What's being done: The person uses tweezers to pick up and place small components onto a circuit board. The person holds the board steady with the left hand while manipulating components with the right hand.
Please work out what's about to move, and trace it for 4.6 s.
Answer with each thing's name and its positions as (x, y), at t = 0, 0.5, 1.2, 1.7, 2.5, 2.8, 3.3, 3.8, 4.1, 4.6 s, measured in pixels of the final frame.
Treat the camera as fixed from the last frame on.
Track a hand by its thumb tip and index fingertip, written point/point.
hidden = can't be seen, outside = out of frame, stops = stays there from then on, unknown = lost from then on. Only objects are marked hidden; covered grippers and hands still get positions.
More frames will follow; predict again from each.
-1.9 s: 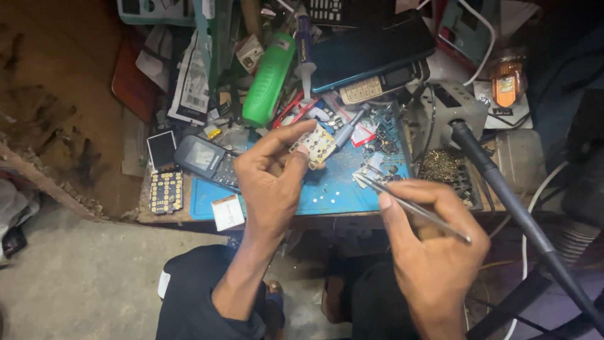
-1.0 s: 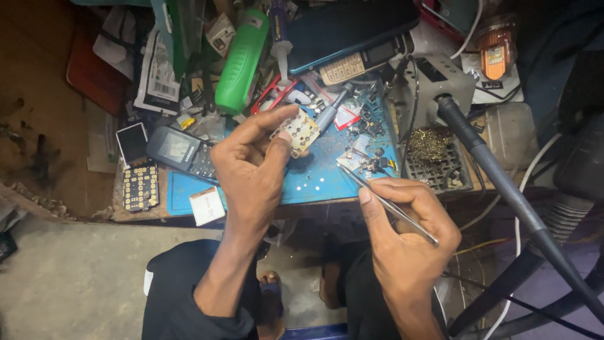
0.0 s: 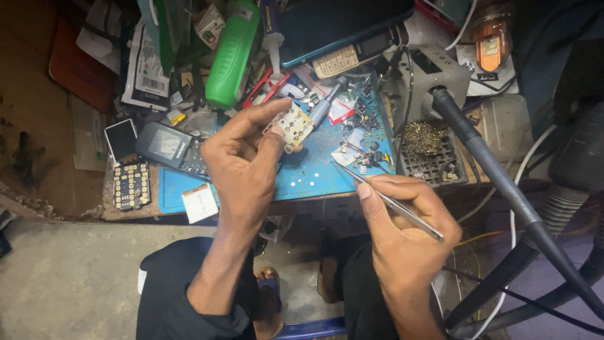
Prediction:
cream keypad dome board: (292, 127) (292, 127) (292, 128) (299, 131) (313, 149) (315, 150) (317, 152) (316, 152) (317, 147) (315, 145)
metal tweezers: (392, 202) (385, 202) (384, 204) (392, 202) (399, 192) (399, 193) (400, 192) (405, 193) (409, 200) (394, 206)
left hand: (278, 131)/(283, 103) (280, 132)/(285, 105) (280, 132)/(283, 104) (287, 136)/(295, 108) (303, 152)/(313, 119) (305, 151)/(313, 119) (308, 154)/(316, 122) (308, 154)/(316, 123) (305, 148)/(313, 121) (305, 147)/(314, 120)
right hand: (366, 190)/(377, 185) (362, 195)/(372, 186) (362, 196)/(371, 189) (374, 198)/(382, 187) (390, 188)/(389, 180) (388, 189)/(387, 182) (392, 185)/(388, 182) (392, 182)/(394, 182) (385, 186)/(395, 184) (368, 189)/(384, 189)

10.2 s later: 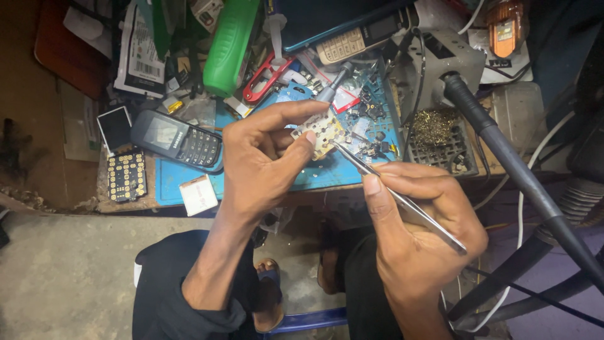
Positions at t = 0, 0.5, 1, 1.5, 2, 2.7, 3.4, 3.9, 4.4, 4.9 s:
cream keypad dome board: (321, 133) (321, 133) (322, 133) (320, 133) (321, 133) (323, 133) (321, 133) (318, 131) (301, 124) (287, 149)
metal tweezers: (400, 196) (401, 197) (400, 195) (400, 198) (399, 198) (400, 198) (403, 199) (411, 201) (390, 202) (382, 203)
left hand: (312, 135)/(322, 108) (312, 136)/(322, 110) (312, 135)/(322, 108) (311, 134)/(322, 106) (312, 134)/(322, 108) (313, 137)/(323, 109) (311, 137)/(320, 108) (308, 133)/(317, 103) (282, 121)/(273, 86) (273, 160)/(268, 134)
right hand: (374, 181)/(387, 187) (374, 180)/(388, 186) (372, 180)/(386, 186) (374, 181)/(387, 189) (373, 182)/(386, 188) (371, 181)/(384, 187) (376, 182)/(390, 188) (386, 186)/(404, 182) (366, 190)/(378, 184) (359, 191)/(367, 184)

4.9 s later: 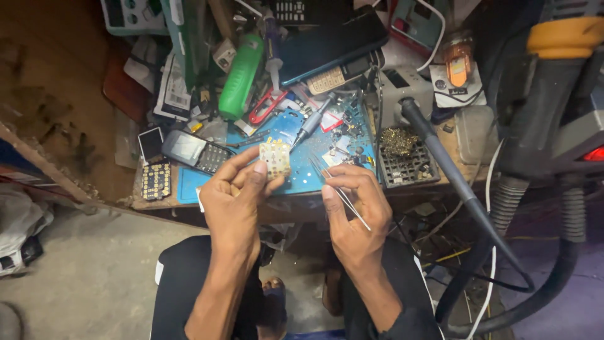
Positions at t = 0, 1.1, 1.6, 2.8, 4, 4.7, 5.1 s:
metal tweezers: (343, 195) (341, 193) (341, 193) (350, 210) stops
left hand: (263, 163)/(262, 147) (261, 167)/(259, 163) (269, 162)/(262, 146) (257, 156)/(252, 142) stops
right hand: (326, 187)/(331, 181) (326, 185)/(332, 179) (326, 186)/(332, 180) (332, 202)/(338, 196) (328, 208)/(334, 202) (327, 206)/(332, 201) (331, 203)/(336, 200)

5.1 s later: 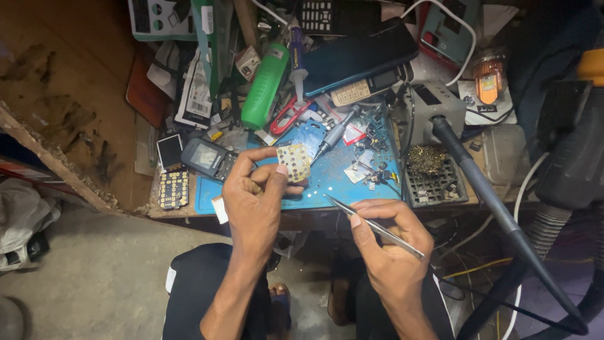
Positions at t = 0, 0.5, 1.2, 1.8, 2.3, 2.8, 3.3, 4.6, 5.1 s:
cream keypad dome board: (293, 162) (293, 162) (295, 164) (294, 164) (292, 164) (293, 164) (293, 165) (301, 170) (305, 172)
left hand: (284, 166)/(279, 151) (283, 164)/(279, 150) (284, 167)/(279, 151) (284, 166)/(279, 152) (283, 166)/(279, 152) (283, 166)/(279, 152) (283, 166)/(278, 152) (292, 172)/(294, 149) (296, 175)/(296, 151)
right hand: (356, 218)/(361, 215) (358, 219)/(365, 215) (361, 218)/(367, 214) (358, 218)/(364, 215) (355, 221)/(361, 215) (354, 224)/(360, 220) (357, 221)/(363, 215) (354, 211)/(364, 207) (347, 210)/(357, 203)

